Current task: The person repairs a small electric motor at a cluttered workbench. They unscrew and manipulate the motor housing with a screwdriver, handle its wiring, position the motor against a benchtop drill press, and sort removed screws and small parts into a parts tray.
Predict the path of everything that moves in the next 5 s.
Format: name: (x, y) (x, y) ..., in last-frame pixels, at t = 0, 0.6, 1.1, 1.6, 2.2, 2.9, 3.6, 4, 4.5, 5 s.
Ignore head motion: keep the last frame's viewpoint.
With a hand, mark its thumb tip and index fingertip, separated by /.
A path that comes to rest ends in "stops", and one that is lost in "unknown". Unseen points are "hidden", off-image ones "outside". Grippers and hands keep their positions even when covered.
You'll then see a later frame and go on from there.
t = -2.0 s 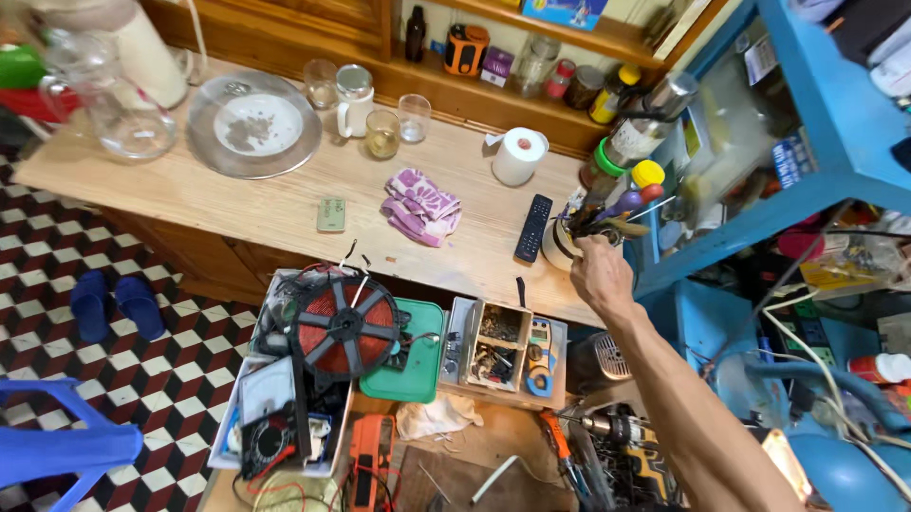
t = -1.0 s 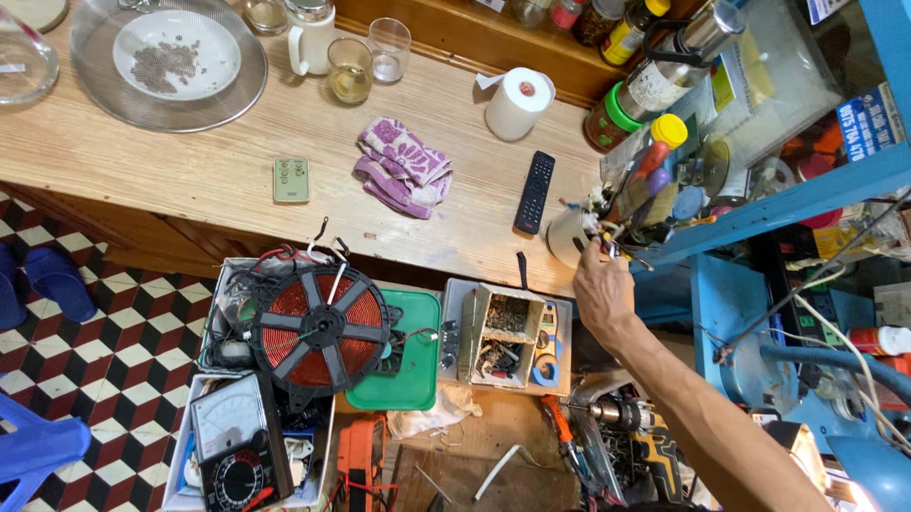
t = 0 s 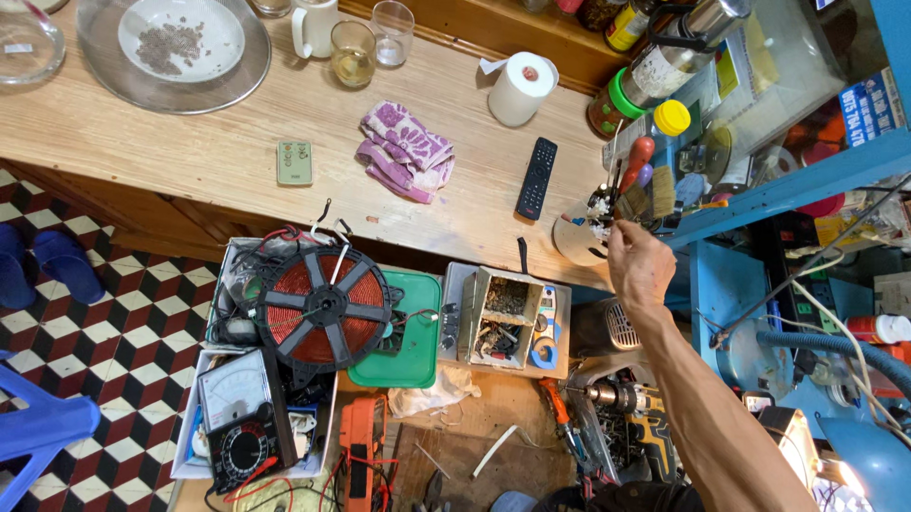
thin metal screwdriver: (604, 222) (642, 470) outside outside outside outside outside outside outside outside
left hand: (548, 500)/(545, 497) outside outside outside outside outside outside outside outside outside
right hand: (617, 227)/(617, 223) outside outside outside outside outside outside outside outside outside

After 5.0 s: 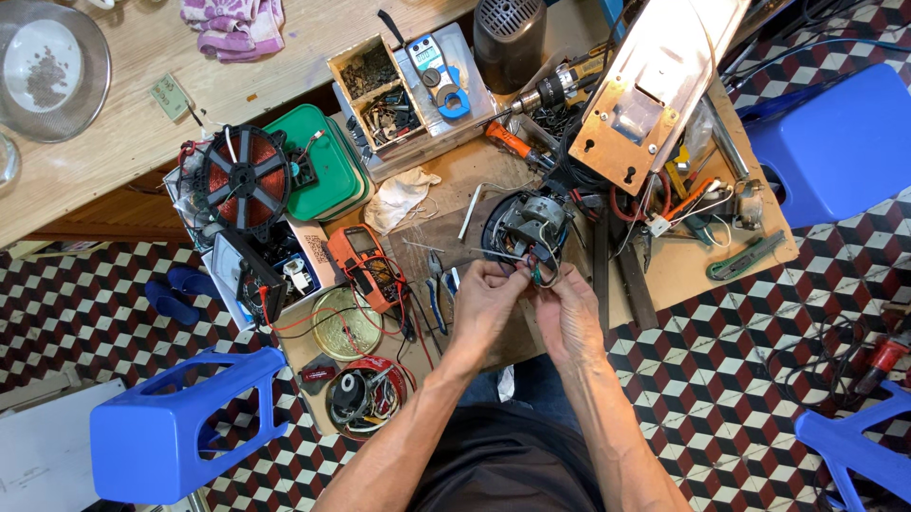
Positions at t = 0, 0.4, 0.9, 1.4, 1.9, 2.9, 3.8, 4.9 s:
thin metal screwdriver: (501, 256) (514, 264) (522, 264) (558, 257) (560, 260) (546, 265) (554, 252) (563, 262)
left hand: (527, 271)/(507, 274) (528, 269)/(514, 251) (531, 270)/(502, 241) (528, 266)/(511, 246) (516, 259)/(515, 247) (506, 249)/(514, 248) (512, 254)/(508, 249) (504, 254)/(510, 240)
right hand: (547, 271)/(550, 266) (547, 270)/(552, 267) (558, 273)/(560, 267) (585, 276)/(579, 270) (592, 283)/(591, 282) (565, 274)/(562, 269) (547, 272)/(552, 261) (560, 281)/(559, 270)

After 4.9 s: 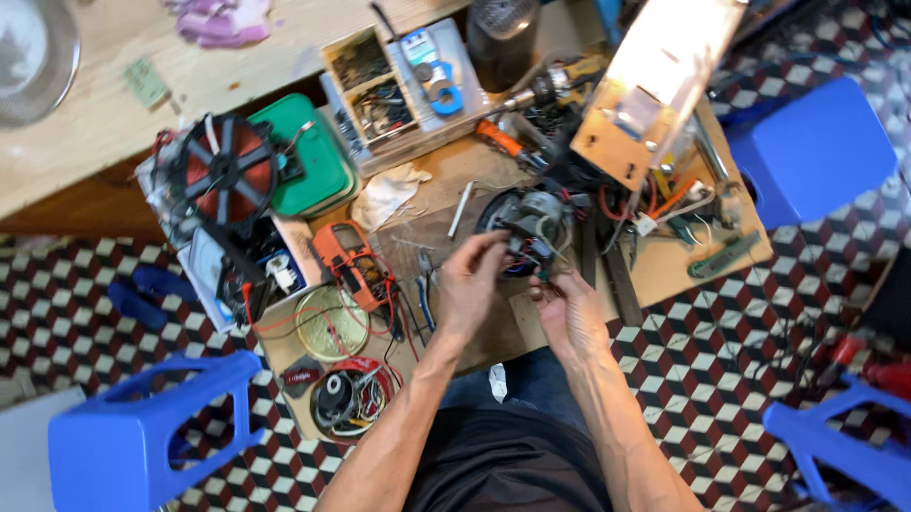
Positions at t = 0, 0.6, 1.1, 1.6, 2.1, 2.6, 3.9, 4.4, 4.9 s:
thin metal screwdriver: (557, 256) (628, 262) (598, 271) (582, 269) (576, 270) (570, 276) (575, 271) (573, 271) (579, 266)
left hand: (501, 247)/(506, 233) (527, 267)/(522, 256) (516, 261)/(506, 245) (497, 253)/(496, 236) (495, 259)/(494, 240) (496, 259)/(500, 242) (497, 251)/(498, 239) (499, 254)/(498, 241) (501, 265)/(500, 244)
right hand: (554, 274)/(552, 264) (654, 295)/(657, 284) (641, 294)/(637, 282) (614, 274)/(606, 265) (609, 280)/(602, 272) (582, 285)/(579, 278) (593, 278)/(585, 271) (591, 278)/(586, 270) (609, 283)/(602, 273)

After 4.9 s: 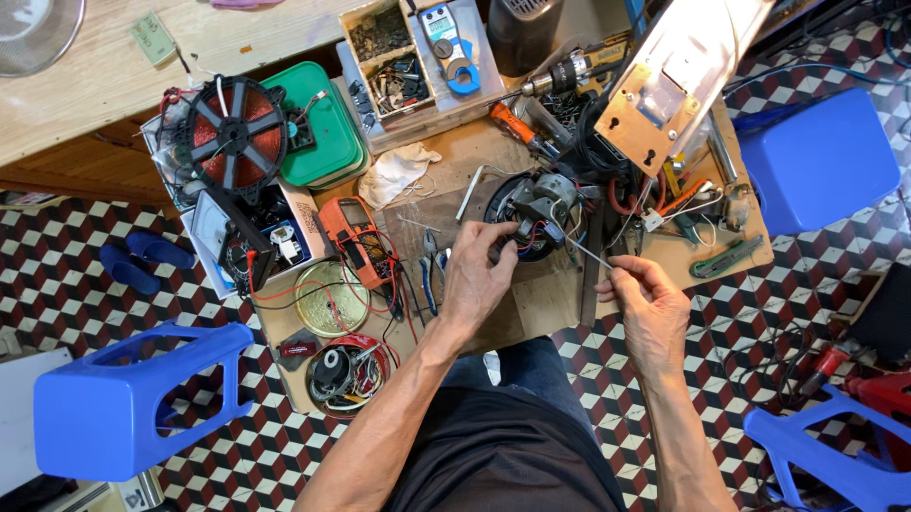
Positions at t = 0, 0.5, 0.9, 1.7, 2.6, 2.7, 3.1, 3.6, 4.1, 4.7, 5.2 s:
thin metal screwdriver: (589, 253) (584, 258) (583, 259) (588, 258) (585, 256) (581, 261) (575, 269) (572, 269) (572, 248) (573, 225) (573, 225)
left hand: (513, 246)/(513, 226) (513, 241)/(509, 229) (515, 248)/(510, 240) (522, 259)/(519, 247) (523, 256)/(513, 246) (523, 258)/(515, 247) (507, 230)/(507, 227) (513, 223)/(510, 208) (508, 224)/(504, 221) (521, 257)/(514, 255) (520, 267)/(517, 268)
right hand: (619, 272)/(612, 261) (617, 269)/(606, 262) (607, 266)/(597, 258) (599, 264)/(593, 257) (598, 257)/(588, 251) (591, 259)/(583, 253) (575, 257)/(570, 251) (565, 254)/(558, 247) (566, 251)/(558, 244) (543, 256)/(542, 253) (533, 266)/(541, 264)

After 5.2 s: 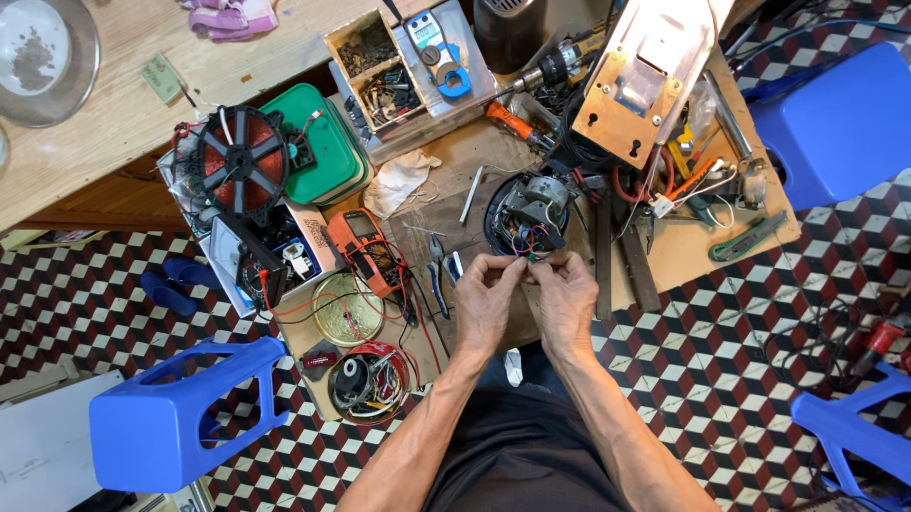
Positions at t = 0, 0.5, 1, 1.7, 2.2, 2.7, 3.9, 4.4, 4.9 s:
left hand: (519, 264)/(517, 265) (513, 258)/(506, 251) (519, 258)/(525, 257) (522, 257)/(522, 256) (519, 253)/(513, 255) (516, 259)/(514, 259) (518, 264)/(517, 265) (511, 250)/(512, 251) (507, 242)/(514, 242)
right hand: (533, 262)/(542, 260) (536, 264)/(539, 254) (541, 253)/(542, 254) (536, 265)/(536, 264) (530, 269)/(533, 268) (534, 268)/(532, 263) (525, 252)/(531, 238) (527, 252)/(532, 235) (536, 255)/(538, 245)

